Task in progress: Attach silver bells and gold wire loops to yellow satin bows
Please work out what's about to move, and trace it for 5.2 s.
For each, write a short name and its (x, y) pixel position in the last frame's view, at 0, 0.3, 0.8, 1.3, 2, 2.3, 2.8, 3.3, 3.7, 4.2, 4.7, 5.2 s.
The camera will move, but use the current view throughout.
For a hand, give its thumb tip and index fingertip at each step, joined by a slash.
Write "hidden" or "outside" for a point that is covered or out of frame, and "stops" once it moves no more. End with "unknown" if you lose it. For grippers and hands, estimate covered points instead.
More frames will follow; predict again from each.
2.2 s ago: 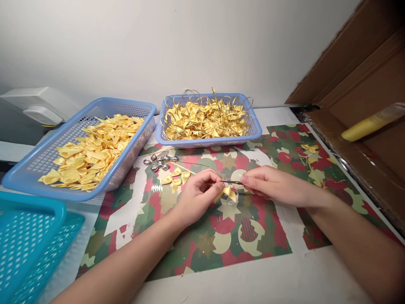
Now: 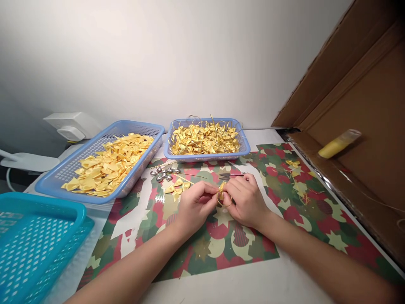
yellow satin bow with gold loop: (221, 193) (225, 192) (222, 191) (223, 188) (224, 189) (225, 191) (224, 203) (219, 186) (220, 188) stops
left hand: (219, 194)/(218, 198) (216, 194)/(220, 196) (213, 192)/(215, 196) (215, 192)/(220, 193) (218, 196)/(218, 198) (215, 195)/(214, 204) (226, 195)/(219, 200) (221, 191)/(209, 194) (224, 194)/(216, 197) (222, 194)/(214, 199) (220, 193)/(212, 206) (216, 191)/(215, 206)
right hand: (225, 192)/(225, 196) (228, 191)/(230, 200) (227, 190)/(232, 200) (226, 191)/(232, 200) (226, 193)/(230, 202) (229, 190)/(239, 203) (228, 197)/(237, 202) (225, 192)/(229, 199) (226, 193)/(227, 200) (228, 194)/(233, 203) (226, 197)/(232, 205) (222, 199)/(227, 202)

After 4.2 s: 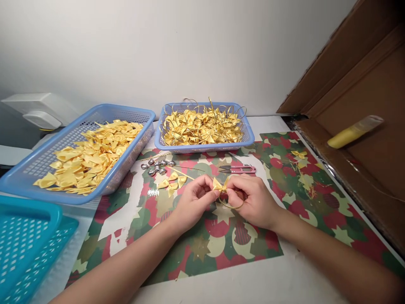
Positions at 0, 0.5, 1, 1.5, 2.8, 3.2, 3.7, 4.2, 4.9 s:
left hand: (223, 191)/(213, 195) (220, 189)/(211, 203) (215, 188)/(214, 203) (210, 192)/(212, 204) (223, 193)/(221, 188) (217, 190)/(223, 188) (217, 186)/(220, 186) (219, 191)/(219, 187) (221, 191)/(223, 181)
right hand: (230, 190)/(235, 200) (227, 194)/(233, 203) (223, 196)/(229, 199) (228, 189)/(228, 197) (229, 186)/(229, 193) (228, 188)/(229, 193) (230, 185)/(232, 195) (228, 186)/(228, 195) (229, 191)/(227, 197)

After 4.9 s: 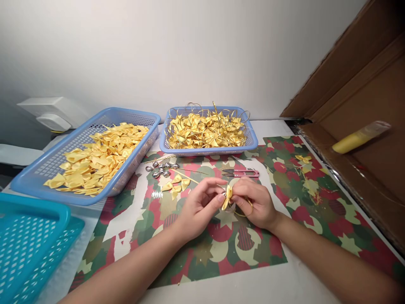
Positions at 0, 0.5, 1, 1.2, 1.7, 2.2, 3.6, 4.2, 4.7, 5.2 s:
pink thread snips: (241, 173) (241, 173) (241, 173) (241, 173) (241, 173) (241, 173) (255, 191) (243, 189) stops
left hand: (225, 196)/(226, 185) (222, 187)/(227, 186) (225, 189)/(223, 192) (223, 188)/(221, 193) (219, 187)/(217, 189) (223, 187)/(220, 183) (219, 186)/(213, 187) (219, 188)/(216, 190) stops
right hand: (232, 195)/(231, 201) (233, 192)/(234, 201) (232, 194)/(234, 202) (232, 195)/(236, 202) (233, 197)/(236, 204) (229, 196)/(226, 196) (256, 192)/(266, 195) (244, 189)/(255, 192) stops

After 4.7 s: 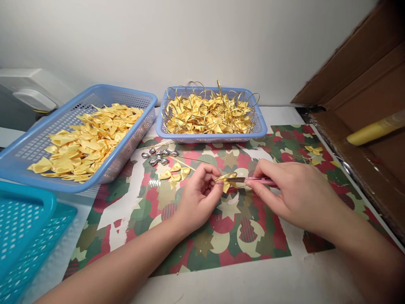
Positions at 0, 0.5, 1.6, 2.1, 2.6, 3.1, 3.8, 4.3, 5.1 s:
pink thread snips: (251, 180) (251, 181) (241, 162) (248, 166) stops
yellow satin bow with gold loop: (228, 181) (228, 182) (255, 85) (296, 98) (289, 121) hidden hidden hidden hidden
yellow thread spool: (378, 129) (378, 129) (378, 129) (378, 129) (378, 129) (378, 129) (378, 129) (378, 129) (370, 133)
left hand: (222, 180)/(219, 180) (222, 180)/(219, 180) (248, 81)/(249, 80) (288, 97)/(283, 100) (280, 115)/(277, 120) (235, 111)/(238, 107) (211, 173)/(208, 175) (323, 155)/(317, 156) (221, 229)/(224, 225)
right hand: (251, 179)/(262, 184) (252, 179)/(263, 184) (240, 164)/(242, 164) (281, 126)/(271, 119) (296, 120)/(266, 139) (242, 186)/(243, 188) (243, 193)/(245, 199) (244, 190)/(243, 189) (398, 98)/outside

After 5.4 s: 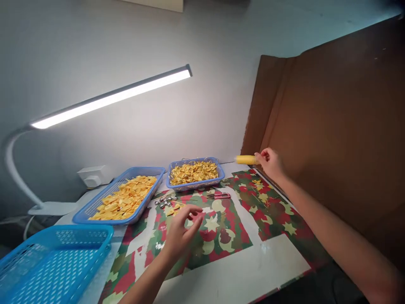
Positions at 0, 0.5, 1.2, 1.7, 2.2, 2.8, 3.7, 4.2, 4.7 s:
yellow thread spool: (248, 160) (195, 210) (200, 220) (199, 219) (197, 221) (197, 219) (196, 217) (209, 196) (236, 186)
left hand: (202, 215)/(203, 212) (188, 217)/(188, 209) (190, 216)/(190, 217) (200, 227)/(197, 217) (188, 215)/(191, 217) (198, 227)/(188, 207) (188, 219)/(187, 211) (188, 218)/(187, 221) (147, 200)/(151, 204)
right hand: (254, 154)/(258, 158) (206, 209)/(206, 202) (209, 205)/(211, 215) (207, 206)/(207, 216) (206, 216)/(203, 211) (208, 214)/(206, 210) (205, 222)/(205, 212) (219, 198)/(220, 199) (244, 182)/(244, 193)

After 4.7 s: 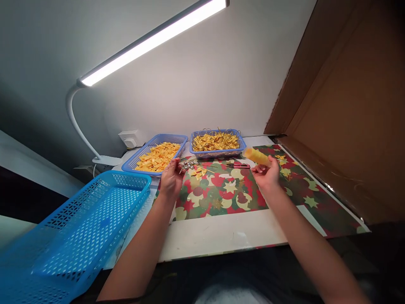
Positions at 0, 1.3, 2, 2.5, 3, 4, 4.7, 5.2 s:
yellow thread spool: (258, 157) (237, 170) (241, 167) (244, 164) (241, 159) (239, 165) (250, 158) (274, 156)
left hand: (176, 157)/(178, 162) (205, 171)/(202, 171) (155, 154)/(152, 158) (201, 169)/(204, 163) (197, 166)/(193, 165) (187, 166)/(187, 158) (186, 163)/(180, 163) (159, 157)/(155, 165)
right hand: (268, 153)/(266, 164) (245, 156)/(247, 164) unknown

